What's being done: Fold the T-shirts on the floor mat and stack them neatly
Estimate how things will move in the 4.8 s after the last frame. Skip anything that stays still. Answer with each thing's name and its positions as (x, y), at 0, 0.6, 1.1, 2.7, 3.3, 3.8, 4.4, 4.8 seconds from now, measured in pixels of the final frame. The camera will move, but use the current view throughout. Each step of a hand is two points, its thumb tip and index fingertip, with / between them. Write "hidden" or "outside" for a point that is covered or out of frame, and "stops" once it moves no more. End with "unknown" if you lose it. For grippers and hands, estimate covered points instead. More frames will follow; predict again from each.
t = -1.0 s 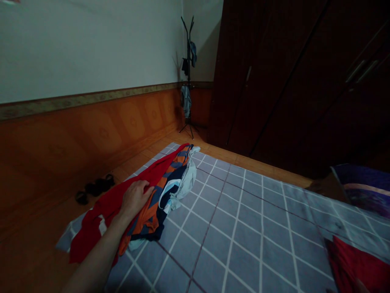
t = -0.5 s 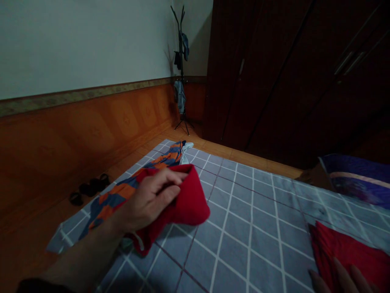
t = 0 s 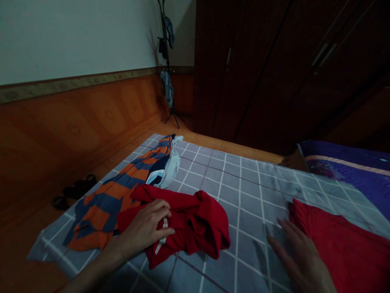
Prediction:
red T-shirt with white print: (183, 221) (221, 231) (226, 243) (200, 220) (193, 224) (199, 213) (196, 213) (193, 213)
left hand: (171, 231)/(171, 221) (163, 284)/(161, 288) (189, 192)/(191, 191) unknown
right hand: (271, 241)/(272, 223) (283, 192)/(279, 190) (278, 217)/(275, 212) outside (265, 203)/(264, 202) (261, 165)/(264, 165) (251, 245)/(252, 233) (246, 267)/(245, 258)

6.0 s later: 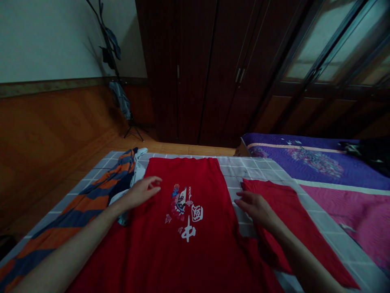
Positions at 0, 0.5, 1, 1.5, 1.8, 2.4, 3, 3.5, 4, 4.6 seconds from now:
red T-shirt with white print: (180, 226) (185, 213) (183, 212) (182, 215) (175, 224) (176, 226) (172, 233) (181, 226) stops
left hand: (159, 187)/(161, 183) (162, 153)/(159, 151) (158, 155)/(156, 153) (148, 162)/(149, 160) (104, 220)/(102, 216) (72, 243)/(65, 253) (74, 254)/(70, 248) (132, 277)/(142, 257) (109, 276)/(121, 268) (105, 286)/(102, 255)
right hand: (235, 199)/(235, 195) (218, 161)/(221, 161) (223, 162)/(225, 164) (221, 162)/(223, 164) (211, 171)/(216, 162) outside/(107, 273) outside outside outside/(127, 281) outside/(130, 264)

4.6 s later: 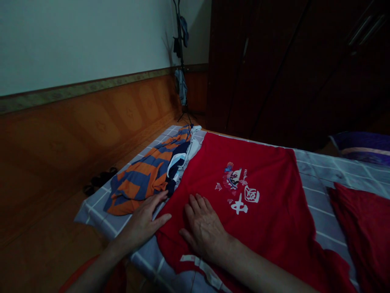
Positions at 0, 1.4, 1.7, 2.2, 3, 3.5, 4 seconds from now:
red T-shirt with white print: (235, 203) (236, 206) (231, 201) (230, 198) (226, 199) stops
left hand: (169, 212)/(167, 192) (202, 250)/(223, 229) outside outside/(310, 284) (272, 251)/(289, 251) (276, 281)/(285, 276) outside/(271, 286)
right hand: (180, 231)/(185, 208) outside/(363, 276) outside outside outside outside (292, 267)/(290, 235)

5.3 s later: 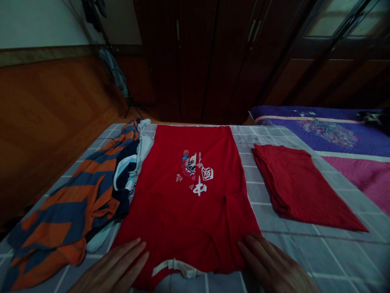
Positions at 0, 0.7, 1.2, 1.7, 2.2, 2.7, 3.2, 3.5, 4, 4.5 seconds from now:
red T-shirt with white print: (190, 189) (193, 190) (198, 198) (205, 207) (202, 180) stops
left hand: (123, 280)/(147, 258) (123, 256)/(145, 251) unknown
right hand: (270, 269)/(238, 249) (272, 244)/(258, 247) unknown

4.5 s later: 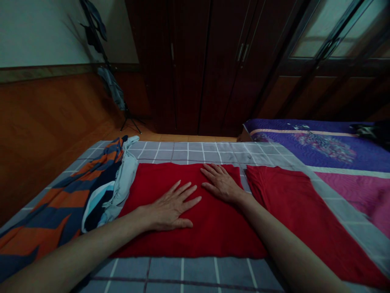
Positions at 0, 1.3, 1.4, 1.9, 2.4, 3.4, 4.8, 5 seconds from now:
red T-shirt with white print: (188, 208) (188, 208) (188, 208) (188, 208) (188, 208) (173, 204) (145, 202) (144, 203)
left hand: (193, 226)/(202, 197) (160, 226)/(169, 198) (160, 226)/(168, 198) (159, 226)/(167, 197) (151, 196)/(149, 176) (126, 171)/(130, 165) (135, 189)/(139, 170) (133, 189)/(139, 170)
right hand: (202, 185)/(201, 170) (168, 222)/(170, 194) (162, 236)/(165, 203) (223, 215)/(228, 193) (228, 210)/(235, 192) (228, 205)/(229, 203) (183, 243)/(167, 219) (184, 246)/(168, 224)

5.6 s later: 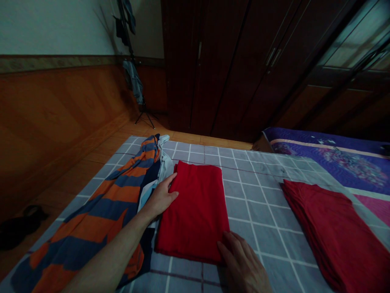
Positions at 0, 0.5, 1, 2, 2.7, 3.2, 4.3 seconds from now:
red T-shirt with white print: (195, 209) (195, 209) (195, 209) (195, 209) (195, 209) (201, 210) (238, 243)
left hand: (177, 191)/(179, 172) (205, 241)/(205, 199) (204, 251)/(203, 197) (202, 255)/(203, 198) (187, 195)/(184, 177) (183, 195)/(177, 180) (206, 199)/(199, 200)
right hand: (235, 262)/(217, 245) (206, 204)/(209, 183) (183, 184)/(182, 170) (212, 253)/(211, 215) (224, 217)/(223, 208) (235, 232)/(232, 209) (287, 276)/(273, 266)

